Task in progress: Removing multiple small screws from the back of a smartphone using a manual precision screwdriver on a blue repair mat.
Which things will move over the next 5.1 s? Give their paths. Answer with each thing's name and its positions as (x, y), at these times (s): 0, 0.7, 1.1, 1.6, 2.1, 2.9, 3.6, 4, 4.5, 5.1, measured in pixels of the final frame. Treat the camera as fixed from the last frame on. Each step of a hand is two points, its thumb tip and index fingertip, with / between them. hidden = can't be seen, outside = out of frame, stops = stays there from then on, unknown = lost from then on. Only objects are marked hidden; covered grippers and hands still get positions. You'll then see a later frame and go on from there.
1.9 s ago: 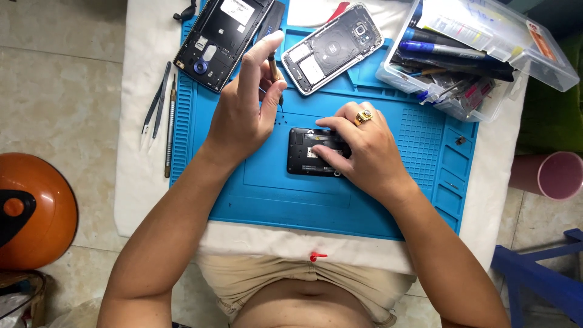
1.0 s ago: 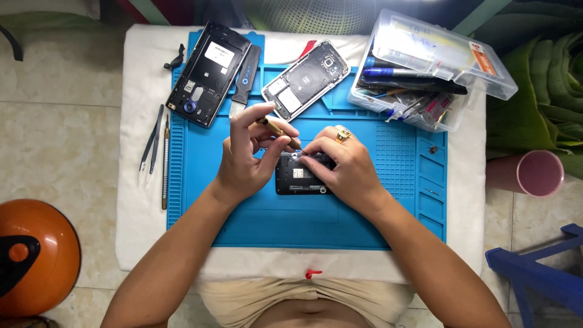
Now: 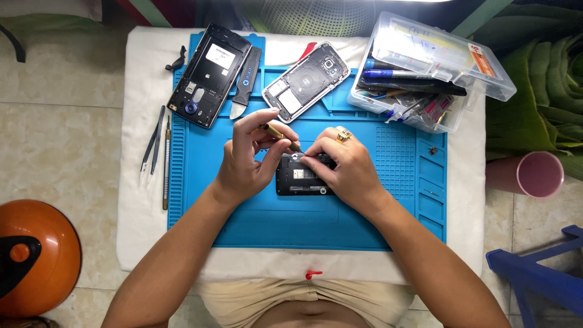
gold precision screwdriver: (278, 137) (282, 139) (272, 137) (271, 139) (277, 141) (283, 147) stops
left hand: (286, 142)/(274, 110) (290, 145)/(281, 116) (280, 140)/(267, 113) (284, 143)/(268, 117) (285, 144)/(286, 121) (292, 148)/(300, 134) (290, 149)/(301, 131) (294, 149)/(302, 134) (287, 143)/(298, 135) (292, 151)/(298, 144)
right hand: (305, 155)/(310, 157) (300, 160)/(306, 150) (301, 199)/(299, 152) (303, 193)/(302, 146) (300, 190)/(297, 146) stops

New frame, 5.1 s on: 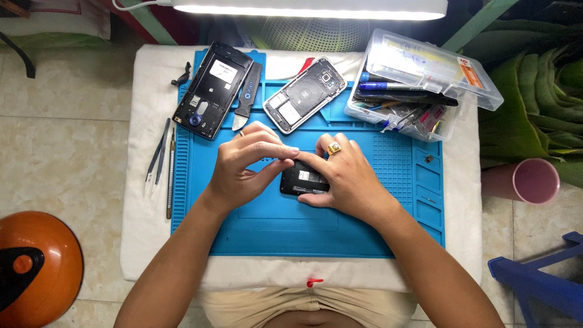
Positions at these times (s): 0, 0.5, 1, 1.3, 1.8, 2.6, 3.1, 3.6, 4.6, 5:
gold precision screwdriver: (284, 158) (286, 155) (287, 152) (252, 124) (260, 128) (283, 151) (283, 151) (285, 155) (276, 158) (278, 159)
left hand: (293, 160)/(299, 153) (291, 156)/(302, 155) (289, 156)/(300, 134) (258, 128)/(249, 100) (270, 134)/(263, 104) (285, 148)/(277, 121) (285, 150)/(279, 124) (292, 158)/(288, 135) (282, 160)/(288, 141) (285, 159)/(292, 144)
right hand: (300, 198)/(296, 156) (301, 198)/(297, 156) (301, 199)/(294, 155) (298, 197)/(281, 167) (295, 198)/(289, 170) (301, 167)/(305, 166) (300, 167)/(307, 167) (300, 167)/(307, 167) (293, 194)/(290, 159) (294, 194)/(290, 159)

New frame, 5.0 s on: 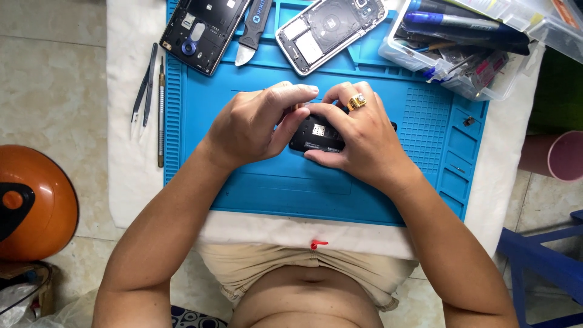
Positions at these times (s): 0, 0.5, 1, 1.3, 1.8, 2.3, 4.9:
gold precision screwdriver: (296, 107) hidden hidden hidden hidden hidden (278, 96)
black smartphone with exposed SIM slots: (343, 134) (344, 134) (345, 134) (345, 134) (344, 135) (344, 134) (358, 140)
left hand: (306, 108)/(317, 88) (309, 119)/(322, 109) (301, 116)/(325, 105) (305, 117)/(320, 113) (310, 119)/(322, 116) (313, 126)/(325, 115) (280, 87)/(288, 65)
right hand: (307, 151)/(308, 108) (311, 152)/(312, 111) (309, 151)/(315, 111) (309, 151)/(312, 107) (310, 151)/(314, 113) (310, 150)/(315, 114) (326, 169)/(317, 169)

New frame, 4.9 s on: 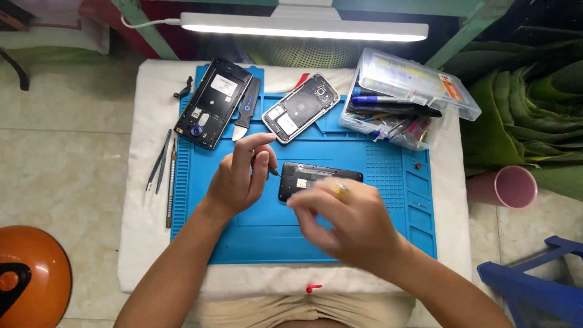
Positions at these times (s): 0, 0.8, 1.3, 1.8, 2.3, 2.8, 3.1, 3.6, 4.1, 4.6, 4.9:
gold precision screwdriver: (264, 161) (248, 143) (240, 136) (239, 132) (248, 136) (254, 139) (272, 151) (278, 155) (277, 154) (284, 166) (284, 165)
black smartphone with exposed SIM slots: (322, 186) (325, 189) (314, 190) (304, 189) (303, 195) (296, 200) stops
left hand: (265, 155)/(270, 139) (249, 140)/(238, 117) (240, 134)/(217, 110) (245, 133)/(225, 106) (255, 134)/(245, 109) (260, 136)/(248, 111) (276, 149)/(261, 125) (281, 153)/(267, 129) (283, 154)/(269, 131) (292, 168)/(286, 148) (290, 167)/(282, 148)
right hand: (302, 209)/(295, 209) (298, 206)/(298, 159) (323, 171)/(324, 149) (315, 183)/(316, 156) (306, 195)/(319, 171) (302, 189)/(308, 165) (296, 183)/(294, 168) (302, 178)/(301, 175) (302, 178)/(306, 179) (302, 176)/(306, 176) (309, 209)/(311, 162)

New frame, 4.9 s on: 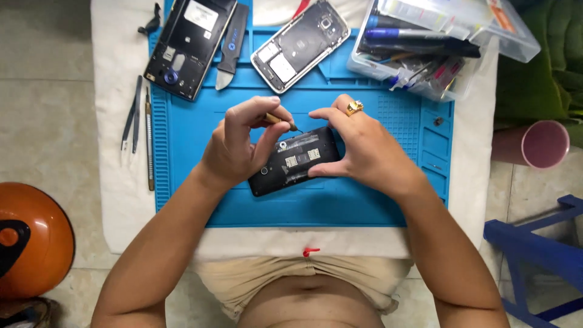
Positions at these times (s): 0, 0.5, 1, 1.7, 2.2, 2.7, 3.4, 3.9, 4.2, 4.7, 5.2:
gold precision screwdriver: (280, 121) (287, 125) (291, 123) (301, 125) hidden hidden hidden hidden hidden hidden hidden
left hand: (287, 123)/(276, 98) (296, 128)/(292, 106) (299, 128)/(300, 105) (309, 130)/(323, 99) (312, 132)/(329, 108) (312, 132)/(332, 107) (312, 130)/(328, 106) (313, 132)/(335, 111) (311, 132)/(333, 110) (316, 136)/(331, 107) (311, 132)/(332, 112)
right hand: (310, 172)/(313, 116) (312, 180)/(316, 129) (311, 178)/(314, 130) (306, 181)/(318, 135) (305, 178)/(318, 135) (306, 179)/(317, 133) (305, 179)/(317, 136) stops

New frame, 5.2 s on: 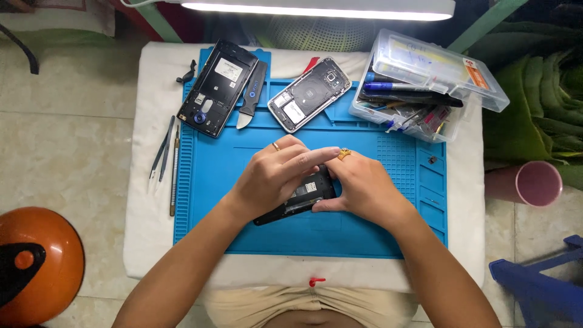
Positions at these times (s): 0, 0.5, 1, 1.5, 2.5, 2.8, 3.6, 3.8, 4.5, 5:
gold precision screwdriver: hidden hidden (249, 119) (255, 123) (283, 143) (284, 143) (278, 146) (273, 146) (282, 157) (288, 163)
left hand: (317, 166)/(335, 149) (314, 163)/(326, 140) (257, 119)/(240, 87) (263, 122)/(253, 90) (289, 144)/(274, 112) (290, 144)/(276, 114) (286, 148)/(273, 121) (282, 145)/(270, 119) (294, 159)/(292, 139) (298, 165)/(301, 149)
right hand: (311, 207)/(324, 172) (310, 211)/(318, 168) (304, 216)/(294, 169) (301, 206)/(298, 167) (309, 165)/(314, 167) (310, 165)/(314, 168) (303, 204)/(305, 156) (306, 213)/(306, 165) (308, 215)/(308, 167) (305, 212)/(296, 166)

